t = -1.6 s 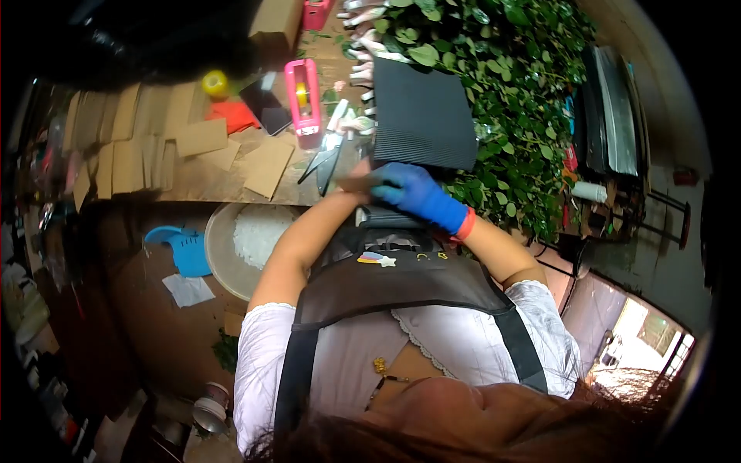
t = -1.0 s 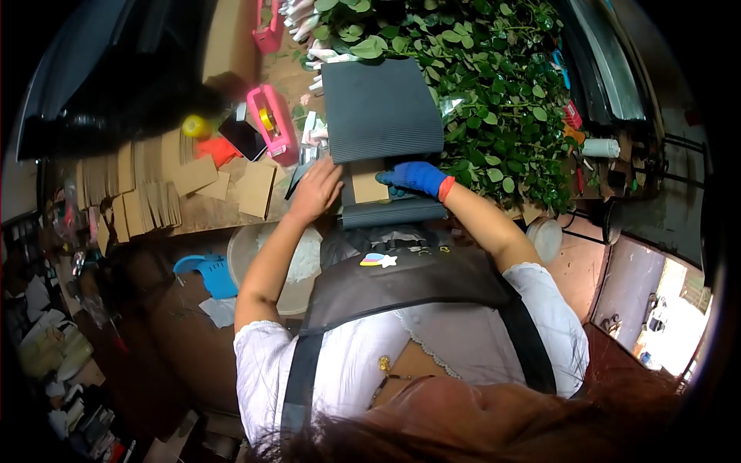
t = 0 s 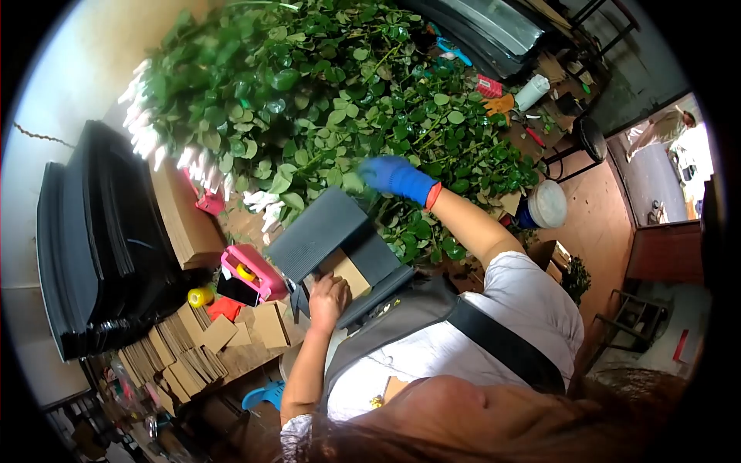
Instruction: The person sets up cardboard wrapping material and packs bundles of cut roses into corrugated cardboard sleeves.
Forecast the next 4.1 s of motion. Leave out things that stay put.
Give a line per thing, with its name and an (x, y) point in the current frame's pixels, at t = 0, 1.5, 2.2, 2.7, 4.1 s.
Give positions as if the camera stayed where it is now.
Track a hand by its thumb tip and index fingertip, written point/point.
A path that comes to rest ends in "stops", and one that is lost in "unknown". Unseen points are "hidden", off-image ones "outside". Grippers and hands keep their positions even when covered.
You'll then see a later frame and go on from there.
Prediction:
dark corrugated cardboard sheet: (338, 249) (331, 242) (328, 244) (321, 236) (326, 240)
small brown cardboard piece: (346, 274) (344, 273) (343, 274) hidden (331, 272)
leafy rose with netted bud: (347, 185) (391, 266) (390, 265) hidden (397, 266)
leafy rose with netted bud: hidden hidden (323, 165) (372, 249) (390, 252)
left hand: (344, 288)/(343, 283) (355, 299)/(348, 289) (354, 299)/(349, 290) (356, 299)/(337, 274) (349, 288)/(341, 276)
right hand: (360, 177)/(357, 173) (338, 146)/(333, 140) (322, 143)/(319, 140) (405, 208)/(382, 219) (382, 146)/(358, 138)

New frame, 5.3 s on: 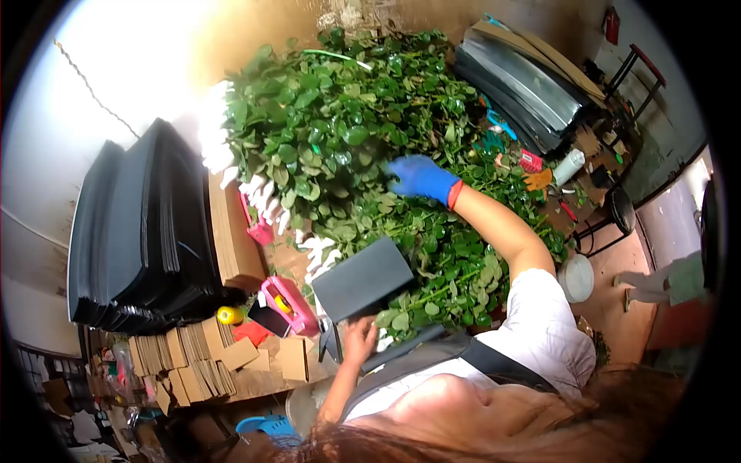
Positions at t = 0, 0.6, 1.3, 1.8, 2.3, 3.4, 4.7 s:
dark corrugated cardboard sheet: (366, 289) (365, 287) (377, 312) (368, 294) stops
large bundle of roses: (313, 122) (309, 118) (344, 226) (333, 203) (341, 198) (352, 211) (352, 211)
right hand: (394, 190)/(388, 168) (344, 114)/(336, 103) (404, 258)/(394, 248) (390, 203)/(377, 197) (410, 181)/(397, 161) (397, 232)/(380, 223) (438, 244)/(437, 234)

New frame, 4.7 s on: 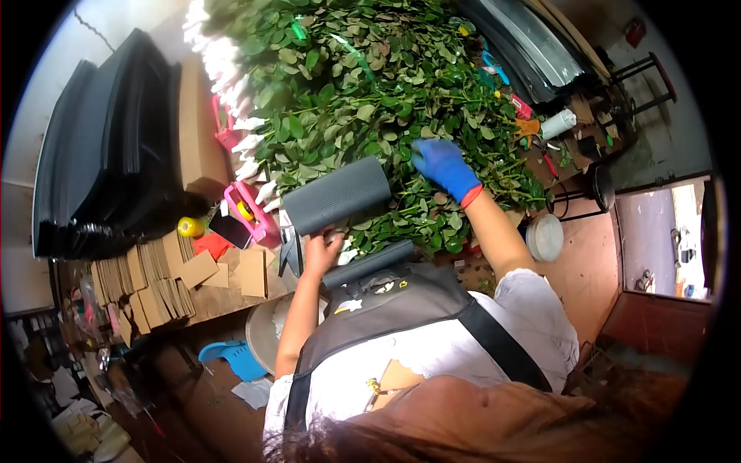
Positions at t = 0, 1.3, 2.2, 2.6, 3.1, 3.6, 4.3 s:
leafy rose with netted bud: (391, 225) (391, 225) (391, 225) (391, 225) (373, 235) (373, 231) (355, 238)
leafy rose with netted bud: (388, 156) (351, 239) (356, 223) (354, 224) (353, 227) (349, 228) hidden
white bud net: hidden (330, 245) (330, 236) (330, 236) (325, 239) (297, 256) (311, 267)
left hand: (341, 236)/(332, 227) (344, 234)/(338, 225) (296, 241)/(300, 249) (312, 228)/(315, 226) (328, 235)/(320, 242) (302, 248)/(301, 255) (320, 261)/(309, 266)
right hand: (415, 157)/(415, 148) (355, 251)/(357, 236) (353, 220)/(359, 207) (351, 222)/(350, 200) (353, 229)/(352, 206) (347, 240)/(354, 215) (348, 253)/(351, 238)

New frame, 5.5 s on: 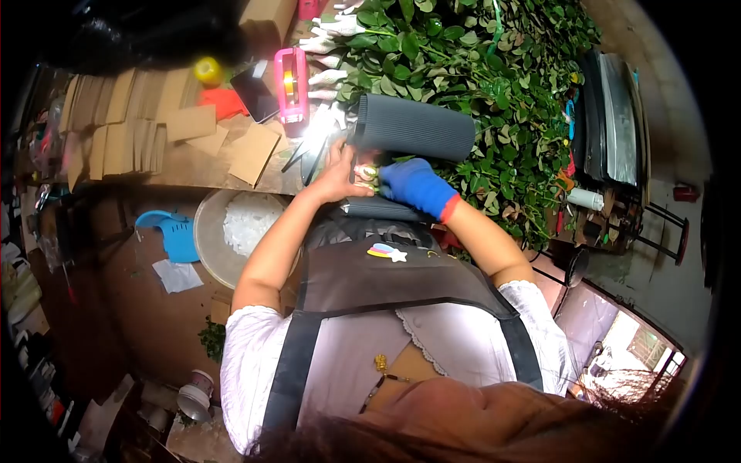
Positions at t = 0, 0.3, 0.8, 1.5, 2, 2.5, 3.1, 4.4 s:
dark corrugated cardboard sheet: (411, 139) (412, 140) (413, 137) (411, 139) (413, 135) (413, 126) (410, 133) (414, 168)
leafy rose with netted bud: hidden (376, 168) (380, 169) (379, 167) (380, 166) (384, 156) (382, 166) hidden
left hand: (370, 193)/(354, 142) (369, 194)/(356, 146) (371, 179)/(361, 150) (371, 167)/(367, 151) (370, 167)/(357, 155) (376, 155)/(369, 138) (373, 157)/(367, 144) (386, 192)/(405, 154)
right hand: (381, 188)/(387, 177) (385, 180)/(384, 175) (379, 163)/(388, 156) (387, 175)/(394, 169) (383, 162)/(389, 152) (391, 155)/(392, 142) (388, 158)/(382, 149) (407, 212)/(398, 183)

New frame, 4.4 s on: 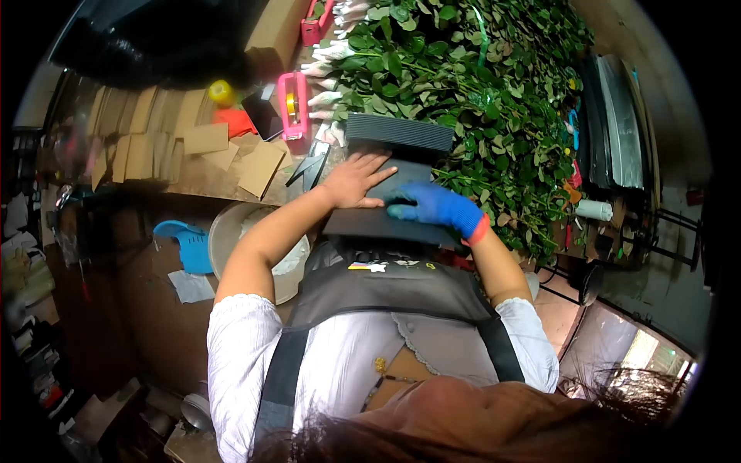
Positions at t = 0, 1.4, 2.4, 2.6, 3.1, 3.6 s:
dark corrugated cardboard sheet: (398, 177) (408, 164) (403, 171) (404, 171) (402, 178) (404, 159)
leafy rose with netted bud: hidden hidden (430, 68) (428, 59) (507, 92) (414, 207)
left hand: (378, 204)/(395, 167) (379, 195)/(389, 170) (372, 189)/(377, 183) (371, 190)/(376, 183) (368, 197)/(372, 184) (367, 207)/(373, 194)
right hand: (393, 220)/(388, 195) (390, 183)/(392, 187) (474, 86)/(476, 76) (493, 93)/(494, 79) (552, 144)/(551, 126) (494, 214)/(493, 201)

